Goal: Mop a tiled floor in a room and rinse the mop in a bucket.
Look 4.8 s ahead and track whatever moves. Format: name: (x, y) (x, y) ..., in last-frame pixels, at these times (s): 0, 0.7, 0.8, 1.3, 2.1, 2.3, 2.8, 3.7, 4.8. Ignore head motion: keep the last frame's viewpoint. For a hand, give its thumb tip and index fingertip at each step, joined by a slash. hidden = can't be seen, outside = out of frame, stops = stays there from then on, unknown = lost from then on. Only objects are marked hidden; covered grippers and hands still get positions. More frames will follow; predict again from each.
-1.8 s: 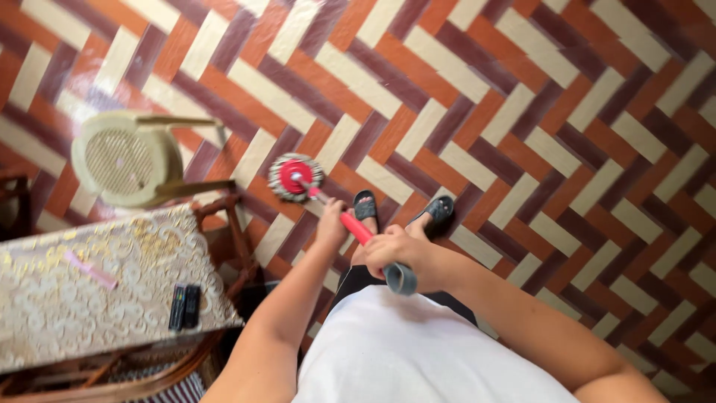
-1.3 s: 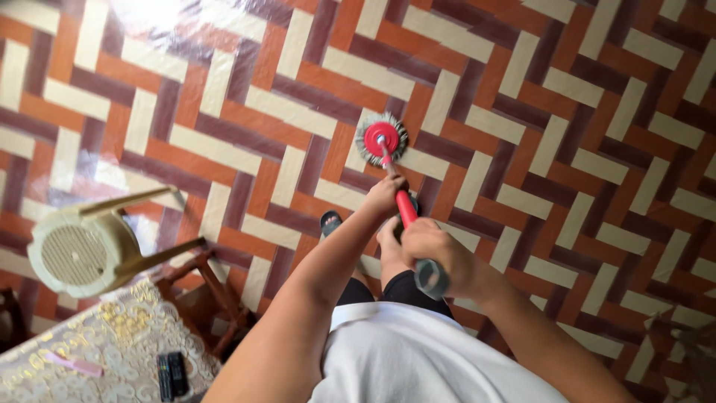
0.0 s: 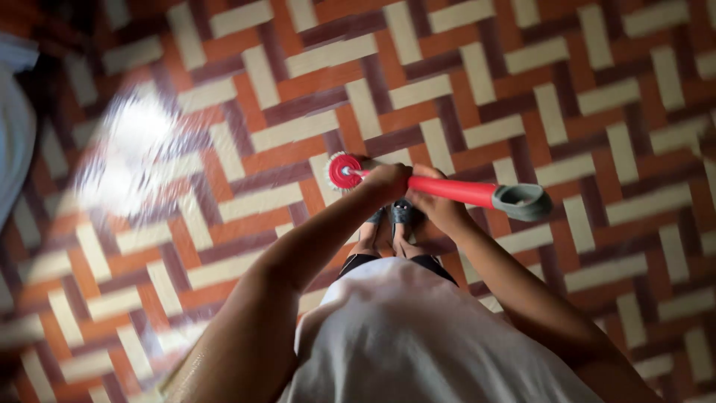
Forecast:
red-handled spin mop: (369, 176) (556, 254) (576, 266) outside outside outside outside outside outside
left hand: (403, 188)/(404, 181) (513, 235)/(518, 228) (536, 241)/(537, 237) (670, 274)/(667, 273) outside outside outside outside outside
right hand: (410, 195)/(419, 172) (645, 344)/(644, 341) (676, 371)/(677, 370) outside outside outside outside outside outside

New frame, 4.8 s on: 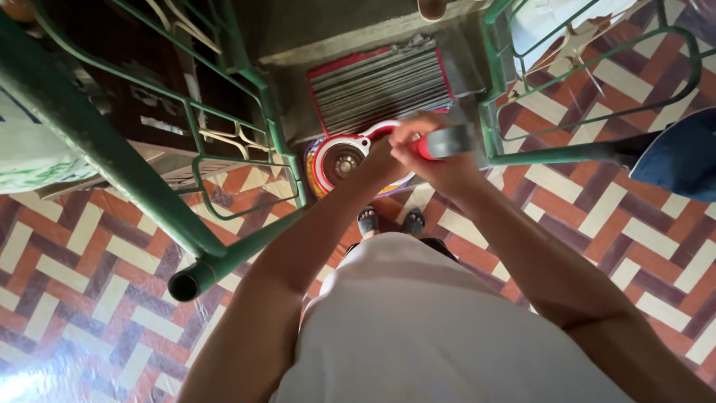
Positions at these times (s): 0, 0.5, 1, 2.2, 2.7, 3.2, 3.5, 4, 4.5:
red-handled spin mop: (423, 147) (440, 125) (439, 145) (425, 151) (430, 138) (421, 139) (423, 144) (413, 150) (428, 146)
left hand: (422, 156)/(425, 145) (432, 143)/(424, 139) (445, 154)/(444, 145) (449, 172)/(445, 159) (485, 157)/(475, 141) (466, 149)/(461, 142) (457, 159)/(455, 155) (438, 165)/(436, 159) (468, 148)/(464, 137)
right hand: (395, 150)/(403, 136) (419, 115)/(430, 118) (454, 147)/(468, 144) (474, 185)/(481, 175) (523, 162)/(536, 145) (488, 138)/(507, 133) (473, 158)/(489, 155) (447, 172)/(455, 166) (458, 177)/(456, 153)

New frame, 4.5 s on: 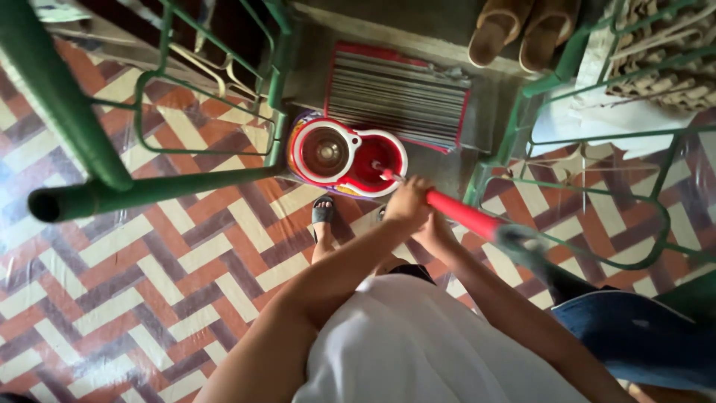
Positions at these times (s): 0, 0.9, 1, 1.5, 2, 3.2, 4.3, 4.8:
red-handled spin mop: (401, 180) (410, 180) (409, 182) (359, 174) (348, 167) (300, 183) (303, 186) (289, 194)
left hand: (431, 205)/(433, 192) (338, 218)/(341, 214) (337, 216)/(341, 214) (322, 216)/(324, 211) (309, 216)/(311, 212) (344, 196)/(344, 193) (350, 201)/(337, 177) (348, 228)/(351, 218)
right hand: (413, 222)/(424, 199) (432, 181)/(436, 178) (437, 181)/(440, 178) (396, 170)/(399, 166) (379, 164)/(382, 164) (299, 256)/(307, 257) (325, 215)/(340, 213) (296, 288)/(305, 284)

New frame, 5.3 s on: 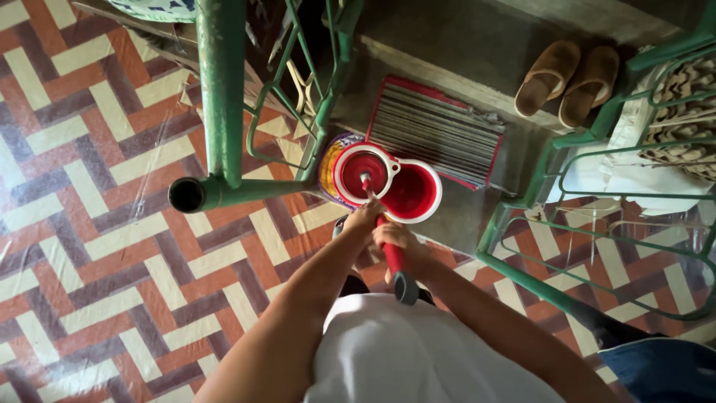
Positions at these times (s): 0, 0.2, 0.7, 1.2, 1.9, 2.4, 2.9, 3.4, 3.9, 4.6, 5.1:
red-handled spin mop: (373, 198) (380, 198) (407, 205) (388, 196) (412, 183) (449, 193) (454, 210) (369, 256) (226, 309) (10, 233) outside
left hand: (382, 221)/(386, 210) (393, 219)/(396, 204) (451, 230)/(454, 215) (413, 228)/(415, 222) (460, 198)/(472, 177) (397, 230)/(396, 221) (422, 213)/(416, 205) (370, 255)/(360, 246) (243, 305)/(229, 298) (60, 230)/(56, 221) outside
right hand: (383, 262)/(383, 247) (388, 245)/(394, 238) (497, 276)/(512, 270) (405, 260)/(419, 258) (414, 208)/(429, 180) (475, 191)/(471, 193) (499, 197)/(493, 201) (383, 255)/(386, 254) (220, 322)/(222, 307) (5, 223)/(11, 234) outside

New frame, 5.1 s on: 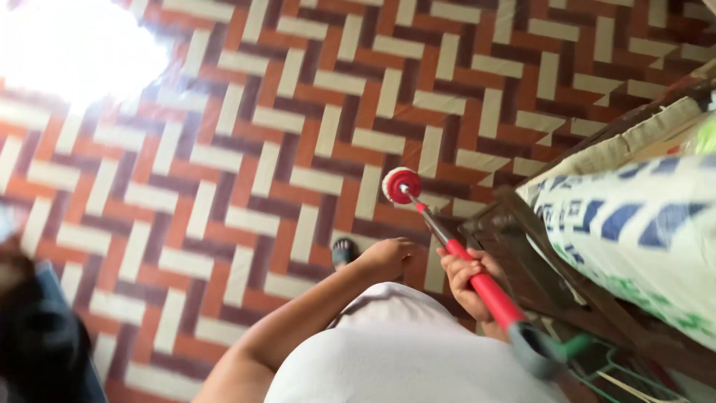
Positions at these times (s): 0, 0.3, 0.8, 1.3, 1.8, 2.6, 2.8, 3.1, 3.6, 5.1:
red-handled spin mop: (426, 215) (449, 106) outside outside outside outside outside outside outside outside
left hand: (411, 258)/(422, 251) (410, 147)/(418, 146) outside outside outside outside outside outside outside outside
right hand: (475, 253)/(448, 247) (478, 152)/(463, 144) outside outside outside outside outside outside outside outside

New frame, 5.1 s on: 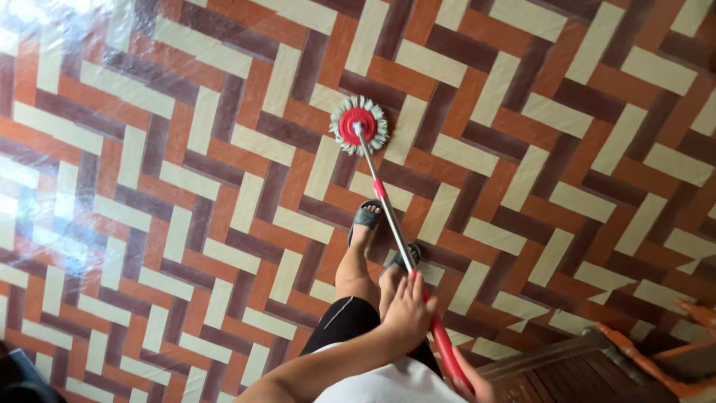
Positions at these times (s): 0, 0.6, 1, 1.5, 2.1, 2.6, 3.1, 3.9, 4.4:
red-handled spin mop: (383, 198) (355, 125) (428, 219) (441, 188) (440, 222) (438, 251) (483, 240) (406, 362) (577, 306)
left hand: (429, 311)/(427, 298) (390, 212)/(374, 188) (399, 292)/(403, 281) (386, 228)/(387, 222) (357, 281)/(359, 274) (341, 308)/(355, 295) (392, 276)/(399, 270) outside (486, 323)/(500, 308)
right hand: (452, 371)/(450, 347) (401, 276)/(405, 258) (380, 335)/(389, 321) (343, 283)/(336, 279) (332, 308)/(331, 299) (289, 347)/(303, 330) (373, 304)/(352, 294) outside (478, 361)/(470, 352)

